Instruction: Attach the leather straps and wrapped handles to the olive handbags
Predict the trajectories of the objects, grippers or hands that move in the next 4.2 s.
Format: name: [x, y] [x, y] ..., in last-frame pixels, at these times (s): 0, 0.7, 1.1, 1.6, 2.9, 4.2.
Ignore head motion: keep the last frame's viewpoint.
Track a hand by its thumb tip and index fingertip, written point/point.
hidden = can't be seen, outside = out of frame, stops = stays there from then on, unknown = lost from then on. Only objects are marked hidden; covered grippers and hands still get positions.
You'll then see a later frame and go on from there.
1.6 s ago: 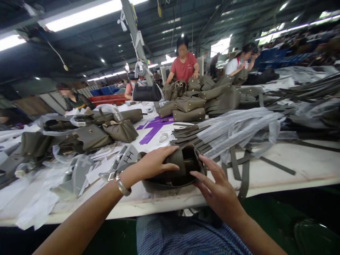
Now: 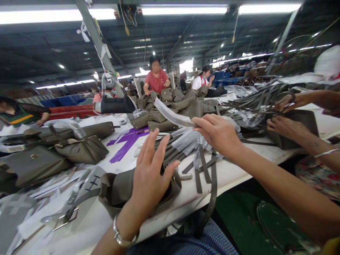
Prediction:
plastic-wrapped leather handle strap: [198, 125] [152, 148] [119, 151] [89, 213] [59, 250] [96, 224]
left hand: [176, 161]/[170, 137] [114, 177]/[108, 148] [95, 166]/[97, 155] [122, 187]/[118, 200] [114, 218]/[125, 197] [163, 194]/[164, 189]
right hand: [195, 129]/[192, 120] [185, 143]/[172, 135] [162, 142]/[150, 135] [141, 165]/[132, 163] [165, 184]/[157, 174] [165, 184]/[168, 194]

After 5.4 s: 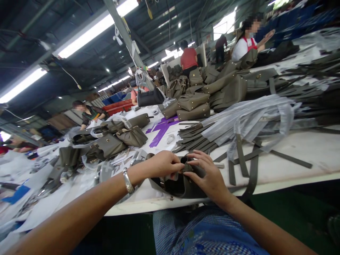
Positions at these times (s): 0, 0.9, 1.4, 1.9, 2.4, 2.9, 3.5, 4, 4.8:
plastic-wrapped leather handle strap: [159, 171] [165, 170] [169, 172] [176, 173] [180, 174] stops
small white-handled tool: [218, 166] [218, 166] [218, 166] [218, 166] [218, 166] [218, 166] [218, 166] [218, 166] [207, 163]
left hand: [184, 167]/[176, 178] [190, 167]/[186, 170] [195, 179]/[194, 168] [193, 180]/[192, 173] [189, 178]/[188, 171] [188, 179]/[187, 171] [189, 176]/[186, 172] stops
right hand: [187, 172]/[189, 167] [189, 172]/[189, 163] [193, 174]/[195, 170] [194, 174]/[195, 177] [222, 180]/[221, 182] [217, 176]/[213, 169] [194, 175]/[195, 174] [194, 175]/[195, 175] [204, 164]/[201, 166]

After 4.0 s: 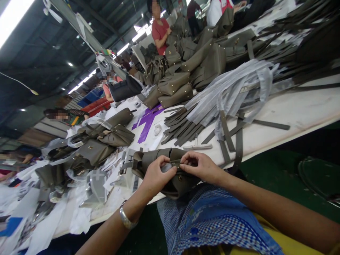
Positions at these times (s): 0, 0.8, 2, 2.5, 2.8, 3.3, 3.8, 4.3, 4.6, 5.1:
plastic-wrapped leather handle strap: [166, 168] [166, 169] [165, 171] [167, 177] [165, 173] [154, 170] [134, 167] [115, 187] [100, 210] [136, 159]
small white-handled tool: [198, 147] [194, 149] [202, 167] [197, 182] [204, 149] [175, 142] [200, 149] stops
left hand: [175, 167]/[172, 165] [175, 169]/[172, 166] [173, 171]/[170, 167] [174, 173]/[174, 167] [174, 172]/[174, 165] [153, 176]/[154, 172] [113, 193]/[121, 193] [98, 206]/[109, 210] [90, 209]/[108, 213] [114, 175]/[119, 168]
right hand: [180, 167]/[182, 165] [191, 151]/[189, 153] [179, 179]/[181, 179] [179, 187]/[179, 190] [185, 161]/[188, 166] [167, 142]/[162, 136] [155, 146]/[152, 137] [124, 171]/[123, 154] [100, 219]/[82, 203] [126, 158]/[140, 160]

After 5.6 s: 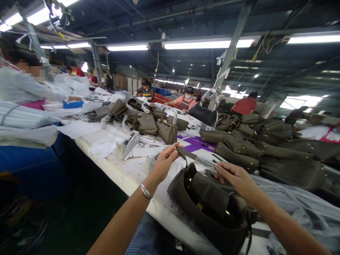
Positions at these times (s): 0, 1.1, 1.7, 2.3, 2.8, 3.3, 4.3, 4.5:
plastic-wrapped leather handle strap: [212, 166] [239, 176] [231, 174] [251, 153] [282, 179] [273, 180] [250, 177] [263, 183]
left hand: [178, 151]/[179, 144] [185, 142]/[190, 143] [204, 161]/[203, 165] [218, 163]/[217, 166] [221, 177]/[225, 161] [220, 177]/[222, 172] [223, 175]/[222, 174] [221, 177]/[222, 176]
right hand: [214, 165]/[216, 177] [257, 179]/[252, 176] [189, 148]/[190, 149] [241, 140]/[236, 138] [234, 169]/[231, 164] [236, 171]/[229, 168] [241, 170]/[235, 169] [240, 171]/[233, 171]

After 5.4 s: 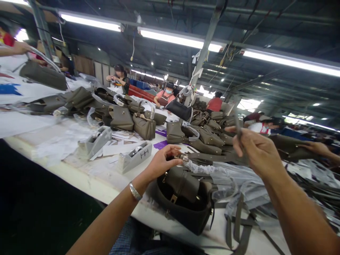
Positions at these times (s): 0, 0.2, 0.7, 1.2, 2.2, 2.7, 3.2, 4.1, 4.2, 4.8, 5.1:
olive leather handbag: [184, 198] [184, 198] [184, 198] [184, 198] [178, 201] [178, 200] [182, 204] stops
plastic-wrapped leather handle strap: [210, 164] [204, 165] [207, 165] [200, 165] [188, 171] [186, 164] [190, 174] [191, 176] [191, 177] [187, 170] [189, 170]
left hand: [183, 161]/[181, 150] [183, 163]/[180, 154] [185, 167]/[184, 157] [186, 166]/[181, 153] [178, 167]/[177, 163] [173, 164]/[172, 158] [175, 167]/[177, 162] [179, 175]/[177, 166] [179, 174]/[176, 165] stops
right hand: [236, 134]/[229, 143] [208, 153]/[220, 165] [200, 154]/[215, 163] [183, 160]/[183, 153] [179, 162]/[178, 159] [184, 158]/[179, 158] [172, 168]/[166, 169] [177, 167]/[179, 169] [177, 166]/[179, 168] [177, 166]/[177, 162] [176, 167]/[173, 162]

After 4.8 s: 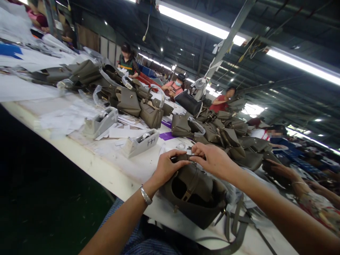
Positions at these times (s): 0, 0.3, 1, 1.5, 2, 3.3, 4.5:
olive leather handbag: [194, 195] [194, 195] [191, 193] [193, 191] [200, 193] [205, 196] [202, 203]
plastic-wrapped leather handle strap: [202, 163] [203, 164] [189, 156] [191, 155] [223, 153] [242, 165] [249, 167]
left hand: [190, 163]/[187, 155] [190, 164]/[187, 155] [160, 152]/[158, 148] [150, 149]/[148, 147] [201, 151]/[195, 158] [206, 170]/[197, 176] [220, 177]/[212, 182]
right hand: [191, 158]/[191, 154] [190, 159]/[187, 154] [189, 161]/[191, 156] [194, 159]/[195, 154] [222, 170]/[216, 171] [244, 161]/[224, 152] [242, 166]/[220, 160]

